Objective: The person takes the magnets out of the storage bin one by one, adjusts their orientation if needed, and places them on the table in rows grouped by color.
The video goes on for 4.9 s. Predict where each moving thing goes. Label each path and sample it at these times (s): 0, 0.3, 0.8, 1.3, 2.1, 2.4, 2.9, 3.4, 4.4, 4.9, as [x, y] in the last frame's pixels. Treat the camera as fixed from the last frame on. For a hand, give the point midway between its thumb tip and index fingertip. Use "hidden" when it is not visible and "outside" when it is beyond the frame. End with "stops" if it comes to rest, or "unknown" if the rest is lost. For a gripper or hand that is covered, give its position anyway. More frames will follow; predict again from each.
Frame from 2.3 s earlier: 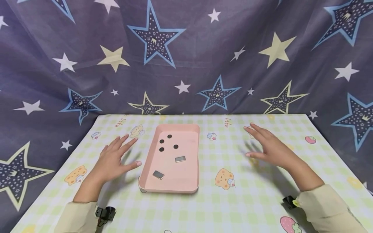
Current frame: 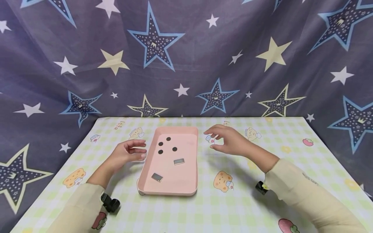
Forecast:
right hand: [203, 140] [196, 139] [189, 140] [182, 140] [176, 144] [173, 143] [171, 141] [170, 144] [171, 149] [170, 149]

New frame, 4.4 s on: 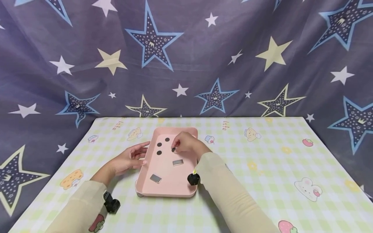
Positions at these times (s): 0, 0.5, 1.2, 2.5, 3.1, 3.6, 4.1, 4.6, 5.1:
round black magnet: [173, 150] [172, 148] [172, 146] [176, 144] [184, 146] [187, 146] [194, 145] [203, 148] [211, 149]
right hand: [170, 150] [169, 150] [169, 147] [173, 145] [180, 146] [183, 147] [190, 146] [199, 148] [206, 150]

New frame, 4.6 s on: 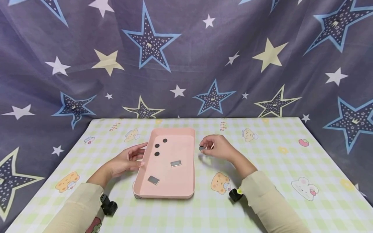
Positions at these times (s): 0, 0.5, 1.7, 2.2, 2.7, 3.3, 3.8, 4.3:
round black magnet: [202, 148] [209, 149] [216, 154] stops
right hand: [197, 149] [204, 150] [211, 155] [211, 153] [207, 147] [199, 144] [190, 143] [181, 141]

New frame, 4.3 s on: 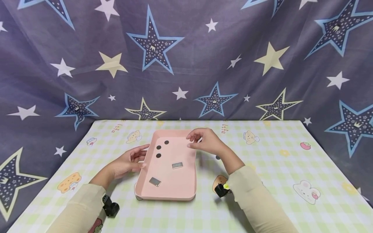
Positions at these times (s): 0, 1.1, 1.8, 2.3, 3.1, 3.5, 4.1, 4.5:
right hand: [183, 143] [167, 139] [160, 140] [156, 144] [155, 153] stops

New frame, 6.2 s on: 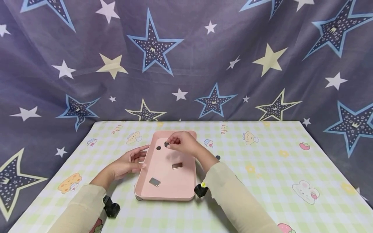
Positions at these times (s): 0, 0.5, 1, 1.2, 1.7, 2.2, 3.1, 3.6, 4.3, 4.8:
round black magnet: [167, 144] [173, 142] [182, 143] [186, 144] [194, 146] [203, 148] [219, 149] [225, 150] [233, 155] [232, 157]
right hand: [164, 145] [169, 142] [179, 144] [182, 145] [190, 146] [198, 149] [215, 150] [220, 151] [228, 155] [227, 157]

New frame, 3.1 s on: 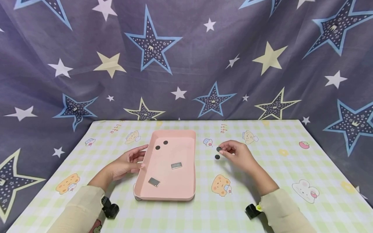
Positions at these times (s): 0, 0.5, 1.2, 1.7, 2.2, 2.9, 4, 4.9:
round black magnet: [219, 149] [224, 149] [232, 154] [231, 156] stops
right hand: [214, 149] [220, 150] [228, 155] [227, 157] [226, 155] [224, 150] [205, 143] [180, 140]

